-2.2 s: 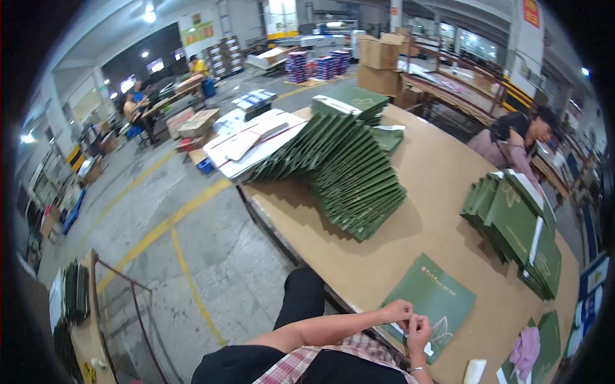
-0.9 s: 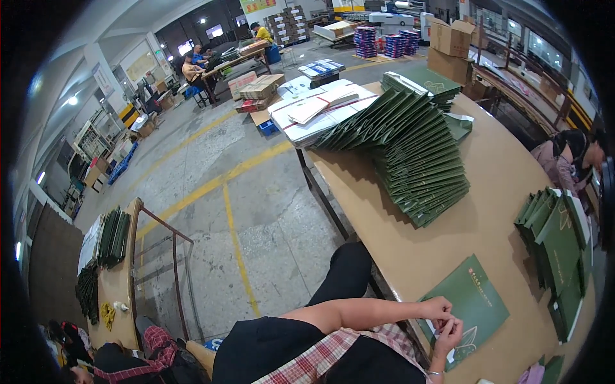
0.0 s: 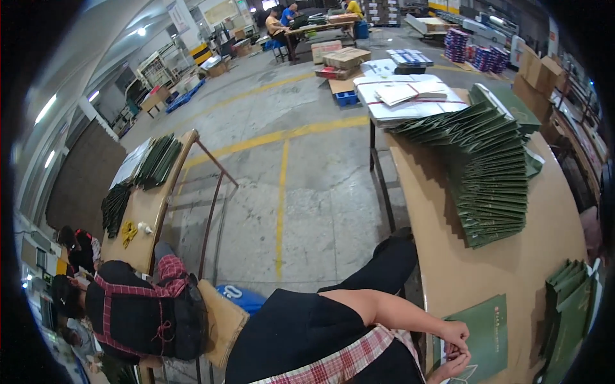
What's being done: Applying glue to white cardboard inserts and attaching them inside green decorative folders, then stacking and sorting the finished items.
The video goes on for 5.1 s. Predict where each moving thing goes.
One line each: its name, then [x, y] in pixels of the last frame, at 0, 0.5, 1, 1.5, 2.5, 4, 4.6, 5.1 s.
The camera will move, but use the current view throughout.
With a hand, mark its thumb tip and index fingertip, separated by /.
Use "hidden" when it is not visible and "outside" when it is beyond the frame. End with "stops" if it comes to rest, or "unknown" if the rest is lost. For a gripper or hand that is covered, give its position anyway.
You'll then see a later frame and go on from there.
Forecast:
green paper folder with open white flap: [581, 315] [581, 315] [581, 315] [581, 315] [581, 315] [581, 315] [581, 315] [541, 362]
left hand: [465, 348]/[456, 345] [470, 341]/[460, 344] [462, 344]/[455, 344] [453, 341]/[446, 338] [453, 347]/[447, 345] [454, 341]/[446, 343] stops
right hand: [462, 354]/[456, 353] [468, 349]/[463, 348] [465, 352]/[460, 351] [449, 338]/[453, 345] [457, 349]/[445, 352] [458, 347]/[452, 349] [458, 348]/[451, 349] outside

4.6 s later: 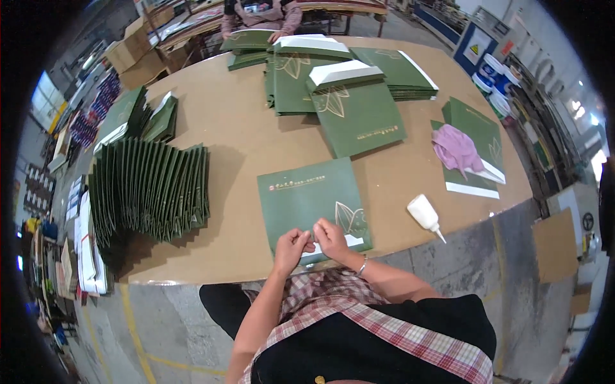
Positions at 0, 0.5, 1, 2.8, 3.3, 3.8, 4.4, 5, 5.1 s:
green paper folder with gold leaf print and white strip: [313, 208] [313, 208] [313, 208] [312, 199] [312, 195] [292, 195] [225, 178] [216, 175] [219, 174]
left hand: [305, 231]/[308, 240] [305, 227]/[310, 239] [309, 225]/[314, 237] [306, 212]/[312, 225] [218, 196]/[215, 183] [213, 211]/[218, 207] [197, 207]/[201, 200] [194, 215]/[192, 204] [193, 219]/[187, 205]
right hand: [315, 226]/[317, 232] [378, 141]/[380, 146] [387, 122]/[386, 120] [358, 222]/[353, 213] [354, 216]/[351, 204] [334, 209]/[330, 202] [243, 186]/[238, 178] [215, 197]/[218, 187] [216, 199]/[220, 190]

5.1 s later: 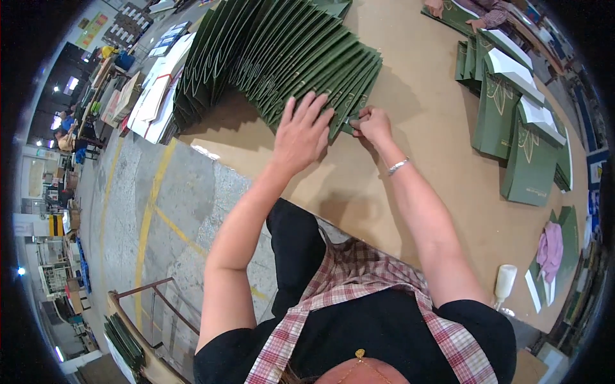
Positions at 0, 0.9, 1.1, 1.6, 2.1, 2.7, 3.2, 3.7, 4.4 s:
fanned stack of green paper folders: [274, 58] [268, 65] [280, 71] [301, 99] [294, 101] [293, 107] [283, 103] [284, 102] [275, 112]
left hand: [326, 128]/[331, 110] [164, 73]/[164, 63] [204, 81]/[205, 69] [264, 96]/[259, 81] [264, 99]/[258, 82] [239, 118]/[214, 107] [207, 130]/[208, 105] [192, 129]/[203, 92] [181, 130]/[194, 120]
right hand: [351, 121]/[359, 115] [183, 53]/[179, 40] [187, 77]/[190, 60] [282, 96]/[270, 76] unknown

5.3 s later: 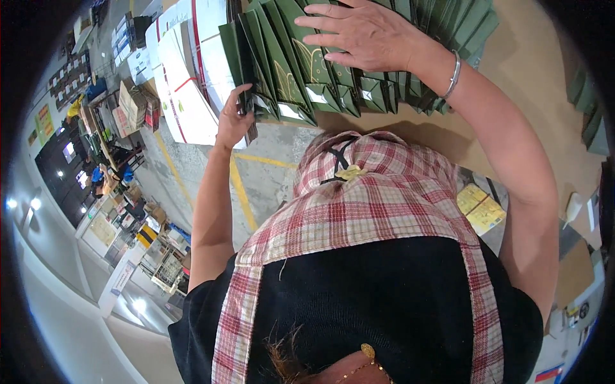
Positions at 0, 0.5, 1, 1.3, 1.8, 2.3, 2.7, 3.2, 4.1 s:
fanned stack of green paper folders: [346, 53] [361, 42] [379, 35] [370, 31] [363, 25] [357, 22] [358, 27] [360, 34] [386, 34]
left hand: [251, 115]/[251, 89] [286, 60]/[251, 42] [288, 54]/[262, 33] [285, 58]/[259, 34] [288, 60]/[254, 38] [309, 74]/[261, 50] [310, 81]/[262, 52] [302, 82]/[262, 55] [265, 66]/[246, 45]

